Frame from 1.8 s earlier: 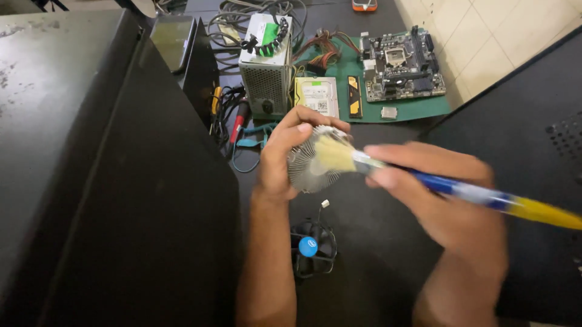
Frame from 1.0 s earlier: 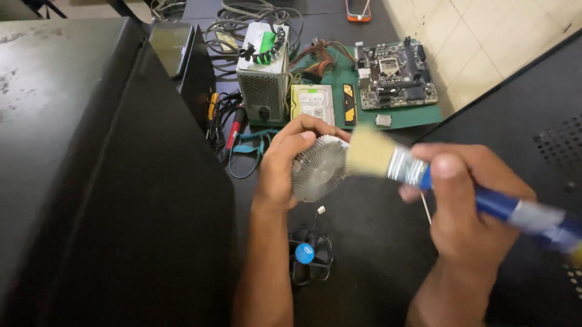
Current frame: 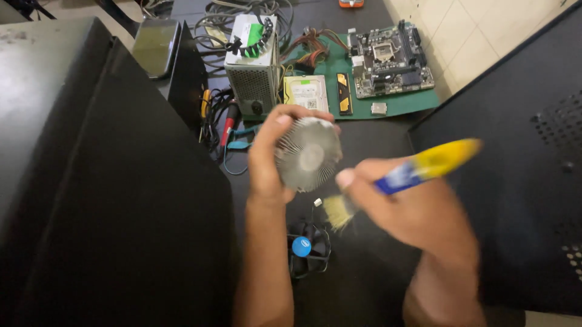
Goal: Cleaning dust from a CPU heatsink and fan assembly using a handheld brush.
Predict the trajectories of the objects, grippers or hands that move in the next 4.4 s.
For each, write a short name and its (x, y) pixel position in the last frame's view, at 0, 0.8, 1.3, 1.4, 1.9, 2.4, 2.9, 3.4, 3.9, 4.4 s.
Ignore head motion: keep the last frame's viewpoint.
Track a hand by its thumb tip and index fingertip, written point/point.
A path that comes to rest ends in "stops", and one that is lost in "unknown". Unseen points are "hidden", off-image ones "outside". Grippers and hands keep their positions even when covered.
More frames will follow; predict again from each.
blue and yellow paintbrush: (400, 179) (460, 146) (442, 145) (470, 139) (546, 145) (575, 175) (581, 181) (553, 182) (487, 157) (428, 171)
round finned aluminium heatsink: (309, 154) (325, 159) (321, 152) (312, 150) (322, 161) (331, 169) (339, 177) stops
black CPU fan with blue label: (303, 247) (303, 247) (303, 247) (303, 247) (303, 247) (303, 247) (303, 247) (309, 229) (306, 169) (288, 143)
left hand: (290, 121)/(306, 119) (309, 115)/(343, 120) (297, 111)/(329, 113) (296, 112)/(317, 114) (367, 146)/(356, 130) (369, 184)/(358, 162) (348, 189)/(321, 152) (333, 261)/(310, 203) (282, 169)/(303, 132) (235, 131)/(288, 105)
right hand: (344, 176)/(366, 210) (402, 129)/(387, 131) (382, 125)/(373, 128) (419, 108)/(413, 110) (510, 104)/(475, 112) (536, 135)/(484, 138) (563, 147)/(506, 143) (532, 140)/(482, 142) (446, 122)/(420, 132) (379, 149)/(405, 154)

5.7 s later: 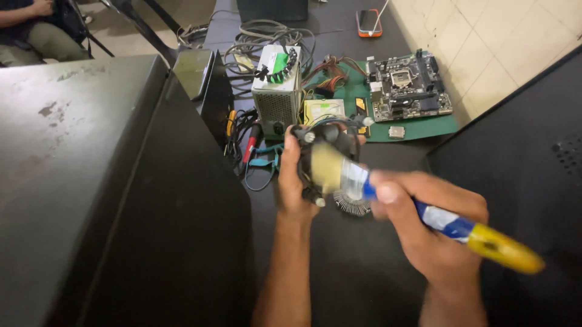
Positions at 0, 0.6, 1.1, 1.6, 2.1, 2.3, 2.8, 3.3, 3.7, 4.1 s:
blue and yellow paintbrush: (424, 213) (435, 219) (447, 219) (408, 218) (400, 222) (416, 199) (413, 183) (400, 207) (449, 206) (448, 210)
black CPU fan with blue label: (329, 156) (330, 162) (326, 157) (301, 154) (313, 156) (298, 156) (302, 154) (298, 156) (311, 163) (314, 162)
left hand: (291, 134)/(342, 127) (290, 141)/(306, 138) (292, 142)/(307, 138) (263, 138)/(281, 132) (289, 134)/(302, 136) (258, 139)/(281, 134) (270, 145)/(280, 132) (260, 148)/(277, 133) (283, 151)/(303, 128) (280, 155)/(306, 128)
right hand: (386, 181)/(374, 180) (392, 187)/(373, 201) (412, 185)/(389, 173) (367, 200)/(360, 170) (363, 201)/(359, 179) (383, 180)/(373, 162) (387, 163)/(381, 146) (372, 187)/(351, 210) (426, 180)/(389, 176) (438, 190)/(410, 176)

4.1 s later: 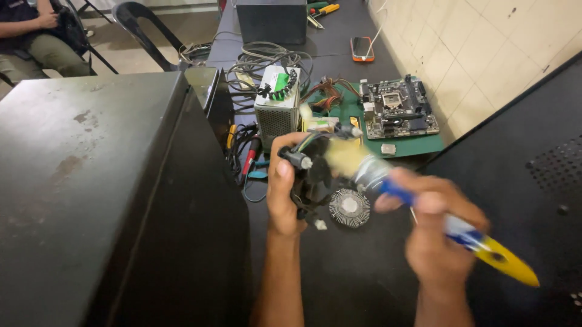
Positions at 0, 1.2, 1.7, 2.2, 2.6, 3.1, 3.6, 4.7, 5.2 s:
blue and yellow paintbrush: (435, 216) (426, 214) (442, 223) (425, 219) (424, 220) (416, 231) (427, 233) (397, 240) (474, 216)
black CPU fan with blue label: (316, 173) (319, 176) (312, 171) (322, 177) (325, 178) (326, 180) (333, 185) (325, 177) (312, 171)
left hand: (286, 166)/(309, 143) (295, 157)/(314, 145) (288, 150)/(291, 146) (301, 148)/(317, 155) (312, 149)/(336, 148) (312, 158)/(331, 150) (324, 163)/(341, 157) (301, 150)/(320, 150) (270, 147)/(318, 146)
right hand: (426, 198)/(401, 187) (408, 185)/(389, 177) (423, 186)/(390, 196) (408, 190)/(385, 185) (398, 185)/(378, 197) (383, 203)/(365, 212) (395, 197)/(375, 204) (362, 233)/(349, 218) (482, 202)/(462, 182)

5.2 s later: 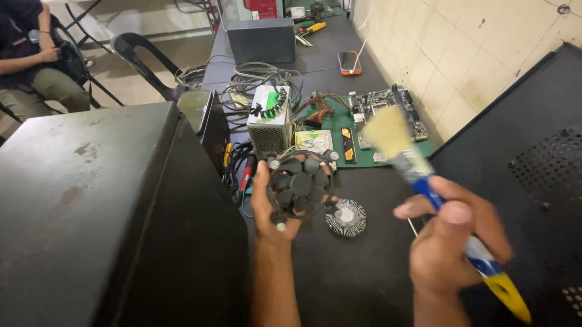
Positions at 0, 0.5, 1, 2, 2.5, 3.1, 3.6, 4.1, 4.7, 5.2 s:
blue and yellow paintbrush: (450, 218) (413, 206) (417, 211) (410, 233) (416, 213) (441, 209) (393, 224) (413, 242) (412, 236) (406, 208)
black CPU fan with blue label: (300, 184) (314, 187) (329, 192) (318, 187) (307, 182) (305, 181) (301, 178) (273, 173) (263, 174) (260, 175)
left hand: (260, 164)/(304, 160) (281, 163)/(316, 155) (298, 180)/(327, 166) (292, 161)/(324, 164) (281, 157)/(291, 169) (274, 160)/(311, 154) (268, 157)/(298, 152) (255, 169)/(267, 173) (233, 172)/(251, 157) (214, 175)/(245, 160)
right hand: (454, 204)/(438, 186) (405, 186)/(385, 180) (426, 188)/(380, 202) (378, 209)/(364, 219) (415, 188)/(392, 204) (437, 172)/(409, 181) (381, 195)/(349, 215) (404, 222)/(375, 225) (394, 208)/(368, 220) (409, 193)/(384, 188)

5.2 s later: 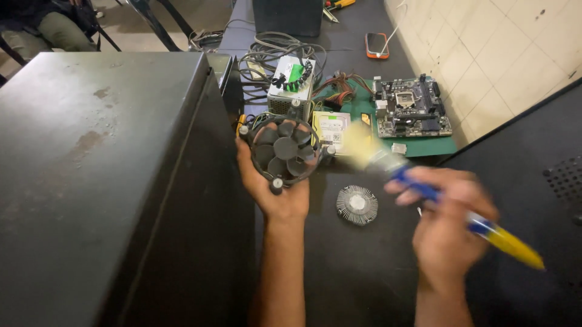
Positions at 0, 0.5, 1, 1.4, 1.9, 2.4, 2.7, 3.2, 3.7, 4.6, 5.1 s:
blue and yellow paintbrush: (444, 202) (429, 199) (468, 209) (453, 225) (489, 210) (490, 224) (493, 214) (395, 195) (377, 190) (374, 299) (375, 307)
black CPU fan with blue label: (286, 149) (290, 154) (323, 163) (325, 168) (350, 177) (347, 176) (354, 176) (346, 161) (333, 158) (317, 223) (312, 227)
left hand: (237, 143)/(272, 130) (239, 150)/(279, 131) (285, 159)/(312, 132) (295, 164)/(326, 144) (347, 181)/(360, 152) (356, 185)/(360, 154) (361, 184)/(367, 157) (305, 137)/(348, 132) (347, 154)/(310, 139) (288, 235)/(303, 178) (288, 221)/(308, 186)
right hand: (452, 187)/(419, 178) (439, 175)/(401, 191) (490, 205)/(444, 180) (453, 204)/(407, 192) (553, 208)/(472, 186) (533, 199)/(491, 222) (505, 189)/(450, 207) (384, 160)/(361, 160) (355, 172)/(353, 160) (360, 313)/(357, 292) (362, 307)/(361, 308)

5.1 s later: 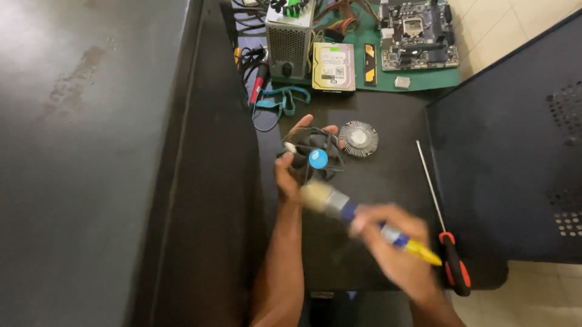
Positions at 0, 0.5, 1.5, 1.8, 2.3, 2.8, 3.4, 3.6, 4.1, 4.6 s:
blue and yellow paintbrush: (371, 223) (434, 197) (427, 233) (440, 217) (438, 249) (440, 256) (441, 228) (453, 279) (470, 265) (446, 260)
black CPU fan with blue label: (315, 158) (317, 165) (343, 193) (351, 216) (348, 227) (344, 227) (331, 217) (333, 216) (330, 210) (324, 203)
left hand: (292, 153)/(310, 119) (294, 160)/(315, 124) (334, 210)/(352, 157) (349, 227)/(364, 170) (342, 241)/(361, 178) (325, 232)/(348, 176) (300, 213)/(328, 168) (303, 216)/(331, 172) (319, 227)/(318, 169) (314, 221)/(308, 163)
right hand: (360, 224)/(358, 225) (427, 190)/(428, 177) (401, 223)/(393, 231) (424, 214)/(417, 222) (414, 249)/(410, 245) (414, 256)/(402, 246) (425, 227)/(419, 220) (425, 276)/(409, 266) (444, 255)/(437, 247) (426, 254)/(423, 232)

